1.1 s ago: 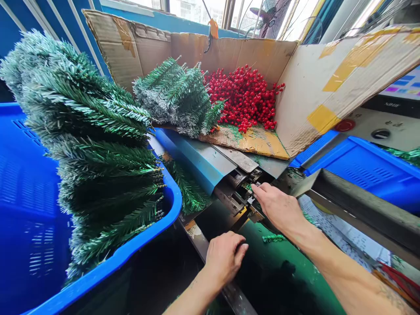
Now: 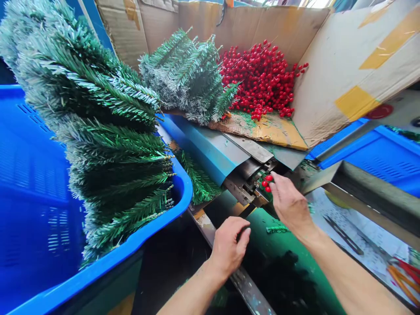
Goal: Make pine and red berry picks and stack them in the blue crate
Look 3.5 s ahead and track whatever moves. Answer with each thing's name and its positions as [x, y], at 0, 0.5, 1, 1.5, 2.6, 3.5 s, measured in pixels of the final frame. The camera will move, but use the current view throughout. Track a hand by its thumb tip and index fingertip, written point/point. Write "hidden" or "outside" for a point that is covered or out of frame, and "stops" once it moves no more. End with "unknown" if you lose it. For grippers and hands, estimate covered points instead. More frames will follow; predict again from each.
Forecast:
frosted pine pick with red berries: [268, 186] [286, 200] [291, 203] [329, 226] [329, 226] [326, 210]
bunch of plain green pine sprigs: [198, 181] [198, 181] [220, 188] [249, 197] [227, 189] [268, 185]
left hand: [247, 233]/[252, 227] [214, 189]/[192, 181] unknown
right hand: [274, 187]/[273, 173] [292, 201]/[286, 196] [298, 208]/[292, 200] [250, 195]/[247, 187] [249, 216]/[253, 228] [274, 183]/[269, 186]

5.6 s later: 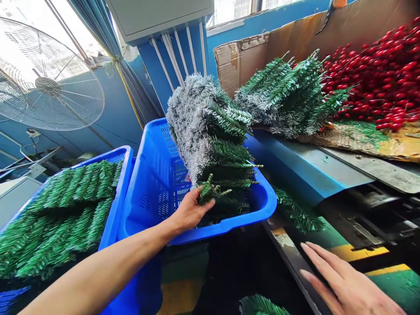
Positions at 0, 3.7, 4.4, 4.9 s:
bunch of green and frosted pine sprigs: [209, 192] [333, 271] [337, 268] [351, 274]
left hand: [217, 202]/[219, 197] [349, 254]/[334, 245] [308, 217]/[325, 225] [329, 230]/[327, 227]

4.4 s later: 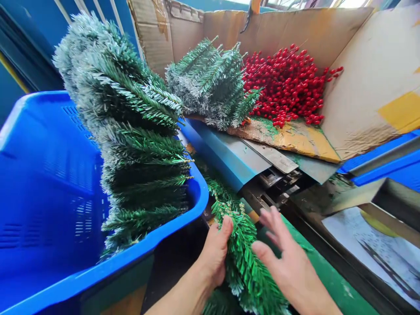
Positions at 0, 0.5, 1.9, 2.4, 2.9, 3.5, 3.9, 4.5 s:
bunch of green and frosted pine sprigs: [248, 258] [257, 258] [323, 246] [273, 249] [264, 233] [262, 251] [270, 257] [262, 250]
left hand: [229, 215]/[242, 215] [243, 225]/[242, 219] unknown
right hand: [255, 235]/[271, 205] [256, 244]/[252, 227] [320, 218]/[312, 215] [261, 243]/[248, 228] [258, 216]/[246, 206] [258, 229]/[249, 220] [262, 232]/[251, 220] [261, 231]/[256, 224]

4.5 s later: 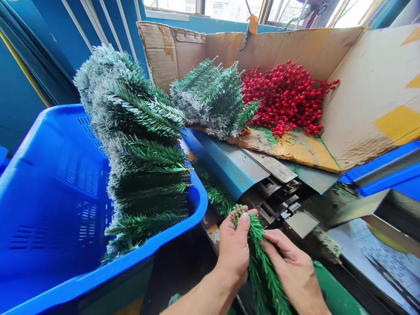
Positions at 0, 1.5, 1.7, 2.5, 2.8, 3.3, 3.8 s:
bunch of green and frosted pine sprigs: [261, 261] hidden [240, 226] [253, 246] [263, 263] [297, 212] [293, 210]
right hand: [261, 241]/[255, 234] [299, 126]/[303, 125] [305, 118]/[303, 115] [249, 245]/[239, 224] [261, 257]/[242, 242] [303, 216]/[293, 210] [296, 211]/[285, 203]

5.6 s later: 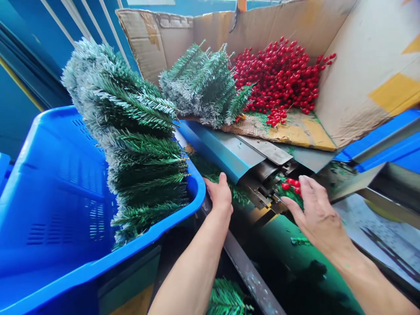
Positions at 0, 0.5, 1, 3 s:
bunch of green and frosted pine sprigs: [290, 192] [350, 233] [350, 233] [357, 225]
bunch of plain green pine sprigs: [224, 182] [242, 206] [268, 227] [283, 184]
red berry sprig: [293, 186] [335, 206] [335, 206] [343, 205]
left hand: [223, 173]/[207, 170] [250, 202]/[241, 194] [272, 230]/[267, 220] unknown
right hand: [287, 197]/[304, 173] [280, 218]/[285, 195] [274, 217]/[265, 209] [290, 185]/[287, 188]

